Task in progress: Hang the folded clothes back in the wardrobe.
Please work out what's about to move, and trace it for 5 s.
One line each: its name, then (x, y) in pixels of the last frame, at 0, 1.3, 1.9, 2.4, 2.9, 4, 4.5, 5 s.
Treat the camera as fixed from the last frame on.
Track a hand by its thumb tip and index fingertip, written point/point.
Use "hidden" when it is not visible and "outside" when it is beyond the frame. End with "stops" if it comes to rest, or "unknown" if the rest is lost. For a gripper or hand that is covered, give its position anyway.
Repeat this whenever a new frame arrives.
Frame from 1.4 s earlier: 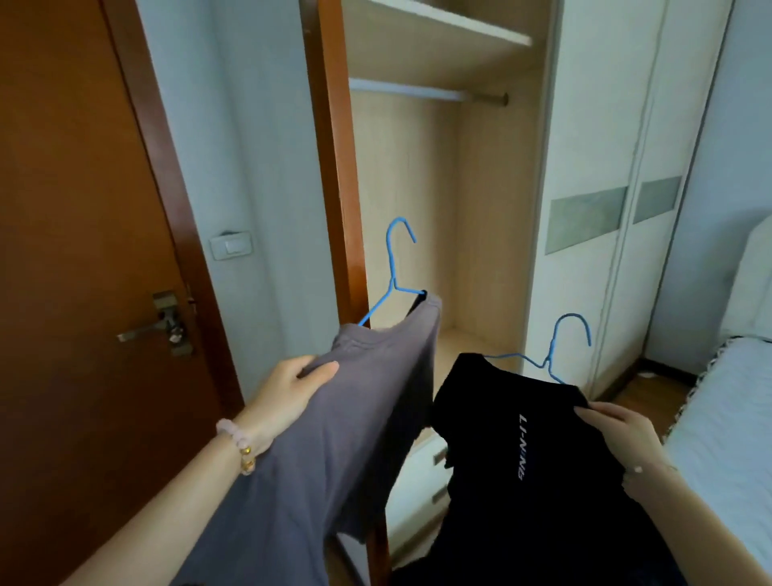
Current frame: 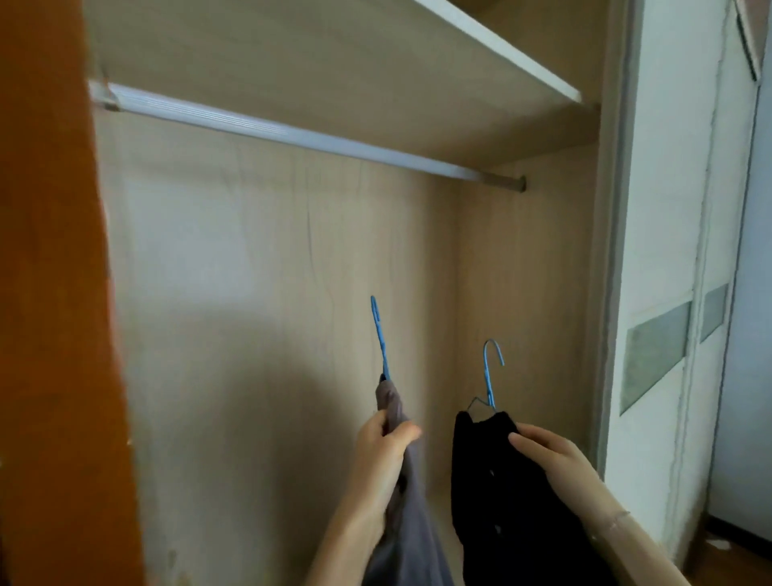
gray T-shirt on blue hanger: (408, 532) (305, 320) (259, 306) (281, 368) (271, 415) hidden hidden hidden
black Li-Ning T-shirt on blue hanger: (513, 526) (351, 318) (344, 297) (371, 322) (330, 343) hidden hidden hidden
left hand: (421, 426)/(415, 437) (293, 256)/(318, 250) (241, 202)/(262, 201) (271, 240)/(273, 245) (289, 499)/(281, 484) unknown
right hand: (508, 442)/(492, 441) (326, 208)/(327, 219) (318, 188)/(319, 198) (363, 216)/(358, 229) (374, 441)/(365, 433) outside unknown

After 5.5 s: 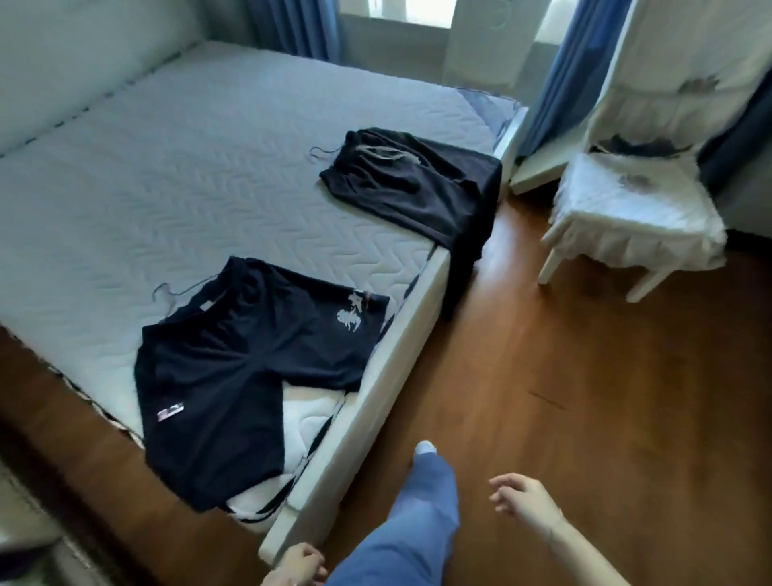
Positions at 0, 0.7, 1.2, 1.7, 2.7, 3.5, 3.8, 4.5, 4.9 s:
navy printed shorts on purple hanger: (247, 369) (247, 369) (247, 369) (271, 360) (275, 348) (384, 244) (406, 234) (377, 194) (362, 221)
left hand: (310, 567)/(321, 569) (335, 366)/(343, 356) (229, 322)/(231, 311) (166, 325)/(153, 324) (212, 321)/(203, 322) (378, 179)/(378, 173) (405, 176)/(402, 173) (349, 128)/(347, 138) (358, 155)/(359, 163)
right hand: (510, 504)/(494, 500) (473, 335)/(465, 335) unknown

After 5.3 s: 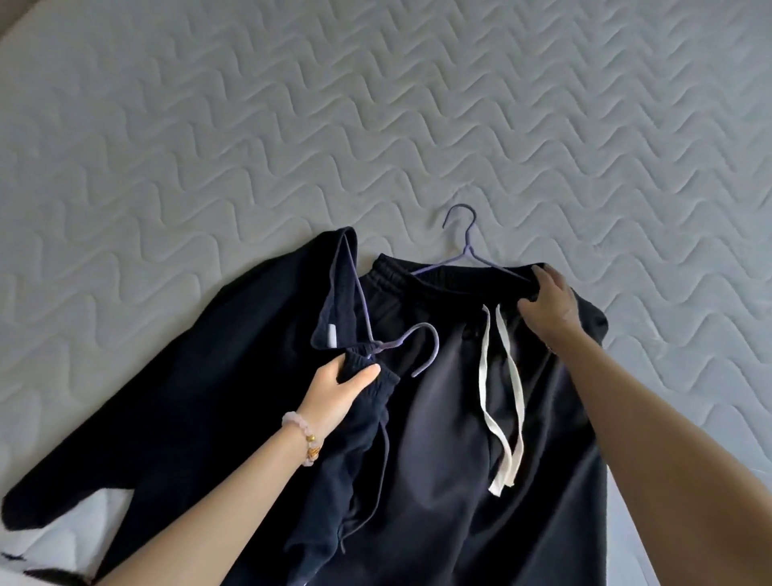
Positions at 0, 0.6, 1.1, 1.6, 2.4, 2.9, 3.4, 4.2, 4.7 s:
navy printed shorts on purple hanger: (229, 411) (240, 423) (232, 453) (134, 529) hidden hidden hidden hidden hidden
black drawstring pants on purple hanger: (489, 441) (480, 439) (486, 456) (462, 478) outside hidden hidden hidden hidden
left hand: (376, 365)/(380, 360) (375, 381)/(380, 370) (359, 414)/(363, 397) (236, 539)/(240, 495) unknown
right hand: (522, 303)/(535, 270) (515, 304)/(544, 280) (525, 324)/(551, 325) (516, 412)/(525, 399) unknown

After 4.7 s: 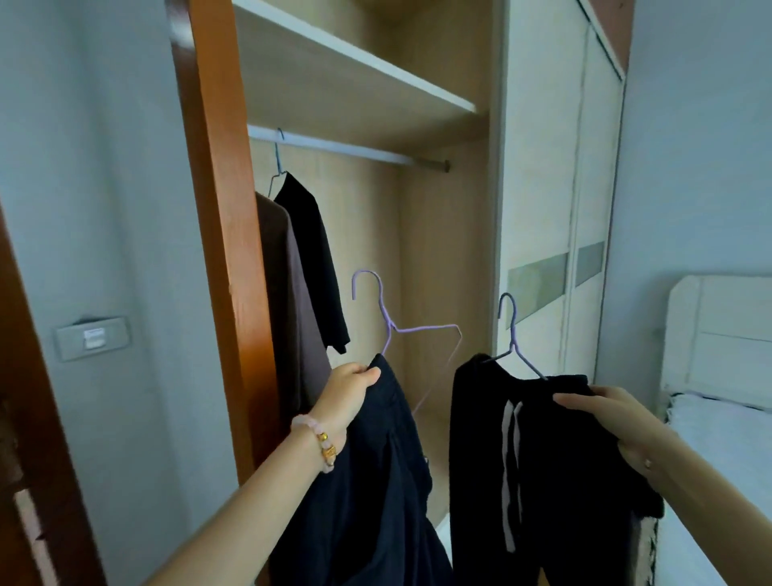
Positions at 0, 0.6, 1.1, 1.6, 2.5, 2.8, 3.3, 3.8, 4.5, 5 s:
navy printed shorts on purple hanger: (368, 507) (409, 349) (372, 294) (348, 269) (343, 281) (331, 279) (313, 297) (338, 304) (367, 302) (365, 292)
black drawstring pants on purple hanger: (543, 483) (498, 359) (436, 283) (415, 240) (451, 243) stops
left hand: (378, 374)/(374, 378) (405, 292)/(407, 294) (365, 254)/(368, 254) (340, 210)/(347, 211) (341, 186)/(335, 199) (335, 174)/(328, 186) (307, 182)/(307, 194) (303, 211)/(308, 223) (343, 225)/(333, 230) (321, 220)/(310, 233)
right hand: (554, 403)/(554, 404) (508, 332)/(511, 329) (440, 258)/(440, 256) (408, 183)/(412, 184) (366, 262)/(366, 259) (353, 267)/(336, 277) (362, 314)/(352, 312) (384, 249)/(383, 251) (379, 231)/(384, 230) (393, 219)/(394, 223)

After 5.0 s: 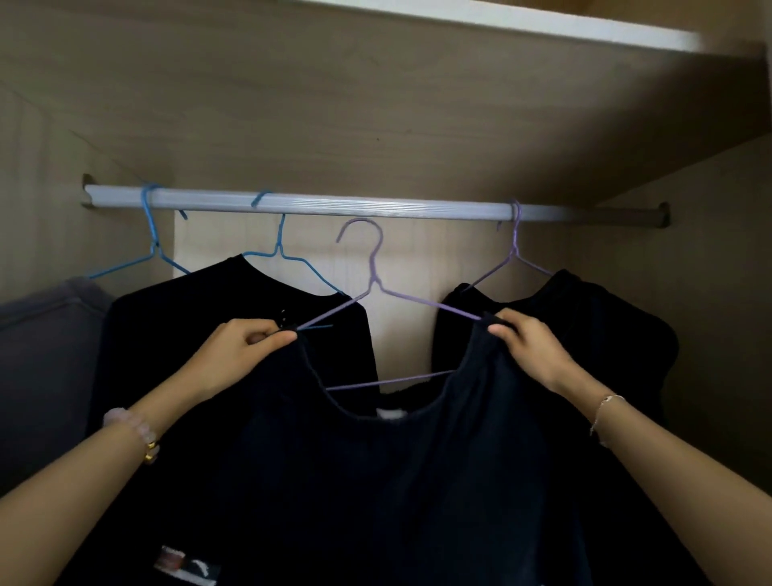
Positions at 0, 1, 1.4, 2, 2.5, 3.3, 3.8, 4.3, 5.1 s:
navy printed shorts on purple hanger: (368, 495) (415, 463) (377, 436) (308, 431) (345, 436) (395, 437) (398, 433) (371, 427) (302, 442)
black drawstring pants on purple hanger: (579, 399) (579, 399) (579, 399) (555, 409) (553, 424) (536, 427) (541, 423) (514, 415) (416, 435)
left hand: (296, 332)/(271, 355) (289, 314)/(295, 321) (285, 280)/(291, 298) (277, 273)/(278, 290) (299, 259)/(298, 282) (403, 301)/(406, 290) (401, 310)/(395, 282) (389, 302)/(390, 301) (312, 305)/(323, 300)
right hand: (488, 327)/(487, 336) (514, 299)/(530, 318) (471, 297)/(482, 312) (522, 273)/(508, 262) (559, 296)/(569, 295) (545, 317)/(533, 297) (551, 312)/(542, 294) (534, 316)/(519, 293) (430, 321)/(412, 301)

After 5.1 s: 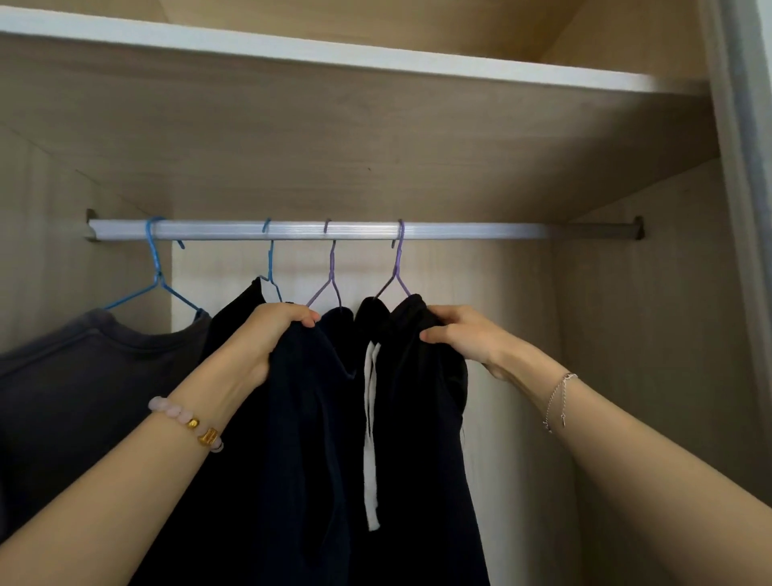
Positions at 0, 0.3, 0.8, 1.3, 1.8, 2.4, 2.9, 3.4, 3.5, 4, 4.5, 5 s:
navy printed shorts on purple hanger: (308, 459) (288, 459) (313, 445) outside outside outside (605, 570) (596, 562) (594, 567) (547, 539) (507, 434) (488, 435)
black drawstring pants on purple hanger: (416, 447) (415, 451) (428, 433) (437, 501) (420, 501) (431, 452) (431, 452) (431, 452) (431, 446) (416, 371) stops
left hand: (312, 327)/(324, 321) (309, 307)/(312, 305) (346, 313)/(342, 318) (323, 539)/(341, 528) outside outside (607, 433)/(610, 418) (579, 436)/(579, 437) (588, 447)/(588, 444) (534, 403)/(534, 394) (515, 309)/(512, 308) (484, 332)/(497, 316)
right hand: (424, 338)/(407, 319) (423, 334)/(409, 322) (433, 329)/(416, 318) (435, 331)/(422, 320) (428, 328)/(414, 322) (489, 317)/(476, 327) (616, 385)/(595, 377) (564, 351)/(549, 346) (540, 337)/(523, 334) (529, 324)/(506, 321) (589, 389)/(574, 391) (577, 396)/(567, 400)

